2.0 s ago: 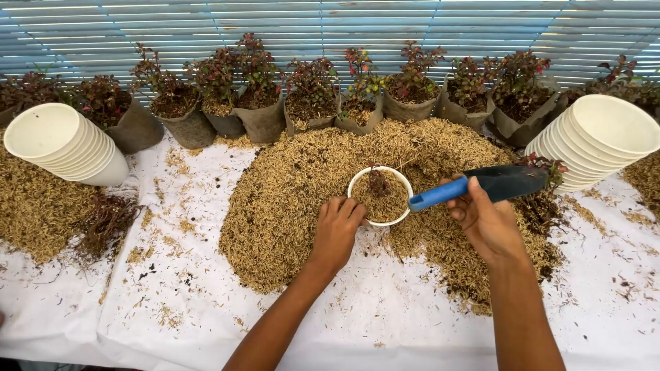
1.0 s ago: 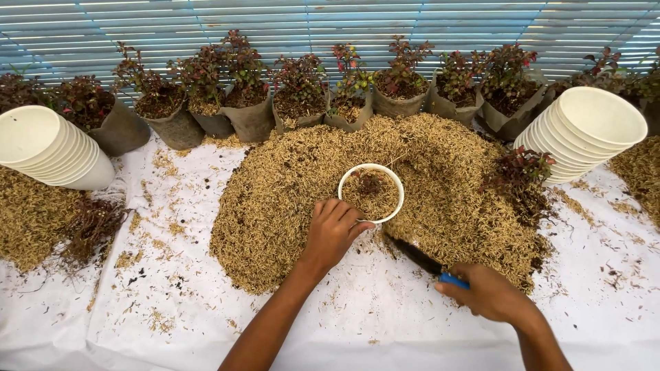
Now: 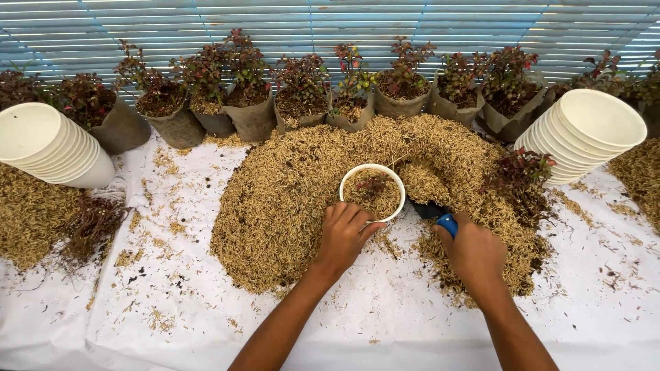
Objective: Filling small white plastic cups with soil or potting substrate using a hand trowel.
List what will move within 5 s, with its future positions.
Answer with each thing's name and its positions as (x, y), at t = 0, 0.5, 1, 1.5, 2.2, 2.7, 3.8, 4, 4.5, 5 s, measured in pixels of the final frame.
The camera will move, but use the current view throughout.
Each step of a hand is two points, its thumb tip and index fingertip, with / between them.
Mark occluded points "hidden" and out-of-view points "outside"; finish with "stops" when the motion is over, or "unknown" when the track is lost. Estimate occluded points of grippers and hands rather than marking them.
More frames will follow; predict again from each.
hand trowel with blue handle: (434, 211) (418, 189) (405, 180) (401, 175) (413, 196) (436, 241) (433, 206) (443, 201) (423, 177) (404, 183)
left hand: (384, 227)/(372, 220) (385, 229)/(345, 180) (392, 226)/(344, 171) (391, 227)/(344, 172) (361, 222)/(350, 209) (376, 228)/(359, 217) (381, 230)/(369, 225) (384, 225)/(351, 185) (384, 227)/(355, 184) (384, 225)/(353, 178)
right hand: (435, 232)/(453, 224) (429, 214)/(440, 205) (419, 204)/(428, 205) (423, 196)/(430, 194) (435, 219)/(441, 220) (451, 260)/(458, 274) (431, 228)/(443, 224) (443, 225)/(456, 218) (434, 206)/(438, 206) (421, 212)/(427, 211)

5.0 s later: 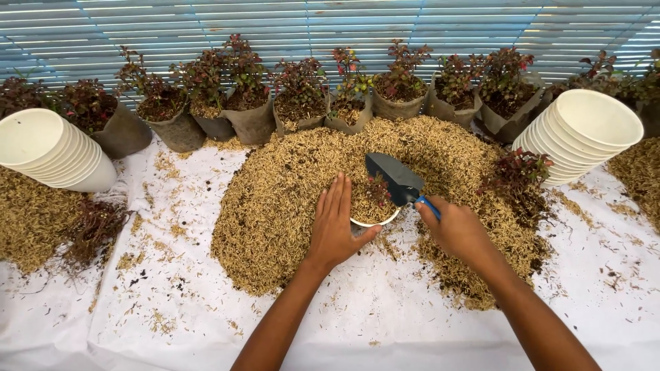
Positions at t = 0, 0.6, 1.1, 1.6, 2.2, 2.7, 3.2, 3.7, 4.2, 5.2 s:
hand trowel with blue handle: (401, 183) (410, 182) (410, 196) (413, 201) (405, 176) (407, 178) (412, 196) (420, 215) (428, 248) (438, 202)
left hand: (381, 226)/(351, 179) (383, 227)/(360, 174) (383, 228)/(359, 177) (384, 226)/(360, 178) (370, 209)/(353, 173) (365, 196)/(361, 169) (366, 208)/(358, 174) (370, 224)/(355, 185) (349, 222)/(344, 202) (351, 223)/(343, 212)
right hand: (418, 213)/(425, 212) (428, 211)/(434, 211) (422, 229)/(427, 231) (423, 230)/(428, 233) (432, 195)/(438, 198) (432, 199)/(437, 197) (436, 223)/(442, 222) (436, 245)/(439, 245) (446, 269)/(451, 283) (444, 226)/(458, 228)

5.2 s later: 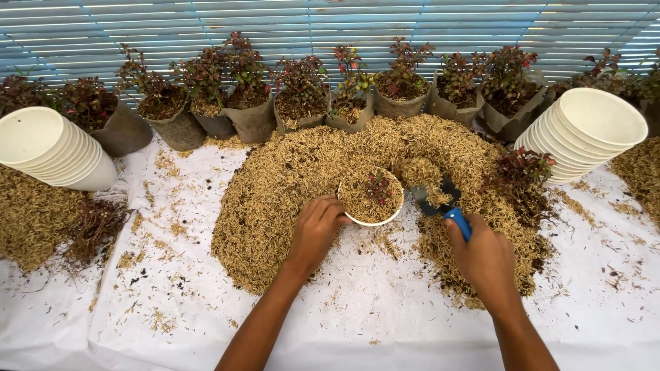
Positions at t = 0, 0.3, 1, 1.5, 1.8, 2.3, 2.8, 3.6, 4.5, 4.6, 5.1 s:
hand trowel with blue handle: (440, 201) (425, 183) (398, 174) (408, 189) (415, 198) (418, 213) (443, 228) (423, 204) (447, 197) (441, 201) (418, 194)
left hand: (353, 222)/(345, 211) (354, 216)/(345, 187) (360, 211)/(348, 182) (370, 207)/(362, 177) (370, 208)/(362, 175) (369, 211)/(359, 174) (332, 207)/(345, 182) (359, 224)/(354, 221) (403, 221)/(389, 227) (402, 230)/(390, 219) (366, 227)/(361, 219)
right hand: (446, 225)/(460, 227) (435, 216)/(448, 209) (428, 193)/(431, 195) (430, 209)/(432, 212) (431, 230)/(433, 233) (434, 243)/(434, 245) (454, 255)/(453, 257) (427, 224)/(438, 220) (454, 230)/(465, 224) (447, 232)/(460, 223) (439, 221)/(440, 219)

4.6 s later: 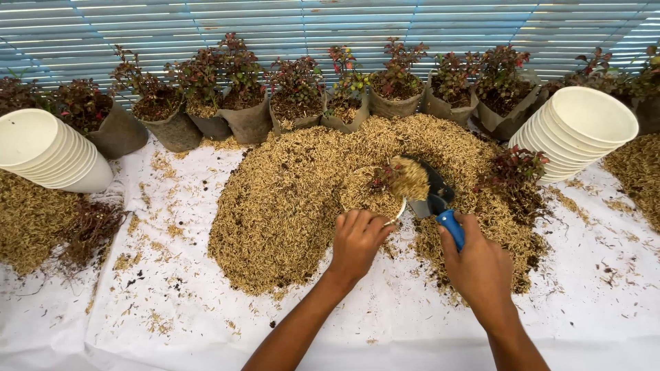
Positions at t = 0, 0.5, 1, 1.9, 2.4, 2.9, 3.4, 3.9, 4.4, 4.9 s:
hand trowel with blue handle: (436, 200) (414, 193) (415, 197) (438, 252) (424, 221) (436, 197) (410, 184) (420, 187) (431, 204) (430, 264)
left hand: (397, 230)/(386, 218) (362, 227)/(357, 219) (364, 227)/(358, 222) (331, 211)/(342, 202) (350, 220)/(350, 210) (346, 214)/(351, 210) (351, 218)/(353, 219) (363, 228)/(353, 191) (361, 237)/(350, 189) (317, 211)/(339, 194)
right hand: (442, 231)/(455, 222) (434, 220)/(436, 218) (431, 226)/(433, 224) (457, 276)/(462, 286) (429, 238)/(438, 238) (448, 228)/(461, 215) (436, 201)/(437, 199) (443, 214)/(443, 209) (450, 235)/(447, 235) (454, 285)/(456, 292)

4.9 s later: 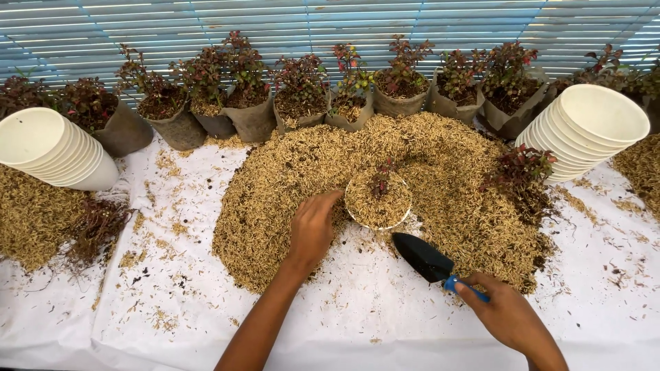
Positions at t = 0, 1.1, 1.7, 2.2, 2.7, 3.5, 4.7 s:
hand trowel with blue handle: (433, 264) (440, 201) (415, 195) (421, 205) (424, 235) (391, 233) (427, 199)
left hand: (320, 209)/(342, 193) (375, 229)/(365, 223) (381, 215)/(367, 179) (382, 222)/(360, 178) (372, 221)/(357, 176) (344, 212)/(338, 174) (370, 203)/(366, 172)
right hand: (458, 285)/(460, 292) (456, 234)/(466, 224) (428, 230)/(432, 226) (436, 242)/(437, 238) (442, 277)/(442, 265) (417, 267)/(417, 253) (454, 229)/(451, 223)

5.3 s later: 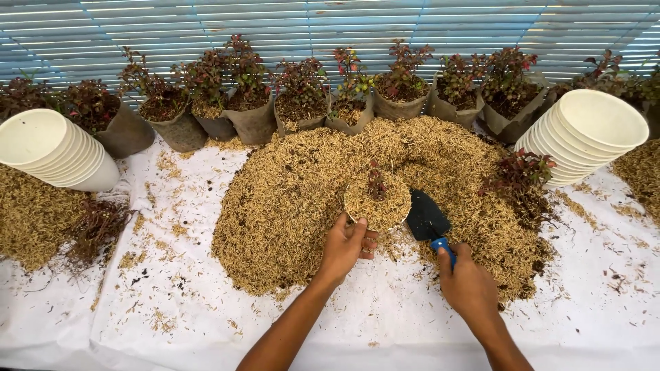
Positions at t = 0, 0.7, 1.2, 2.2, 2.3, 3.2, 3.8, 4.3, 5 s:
hand trowel with blue handle: (430, 226) (424, 224) (422, 223) (421, 222) (421, 222) (420, 223) (412, 224) (376, 278) (419, 204)
white plastic cup with seedling: (377, 202) (378, 199) (253, 147) (204, 152) stops
left hand: (364, 223)/(343, 211) (359, 219)/(339, 203) (232, 177)/(223, 153) (191, 172)/(174, 170) (191, 170)/(174, 168) (191, 186)/(195, 189) (356, 208)/(353, 221) (342, 194)/(353, 198) (345, 190)/(354, 180)
right hand: (442, 251)/(451, 258) (425, 254)/(442, 258) (423, 254)/(441, 258) (420, 251)/(440, 257) (419, 252)/(440, 257) (421, 255)/(437, 260) (423, 255)/(425, 273) (397, 295)/(403, 298) (430, 220)/(424, 232)

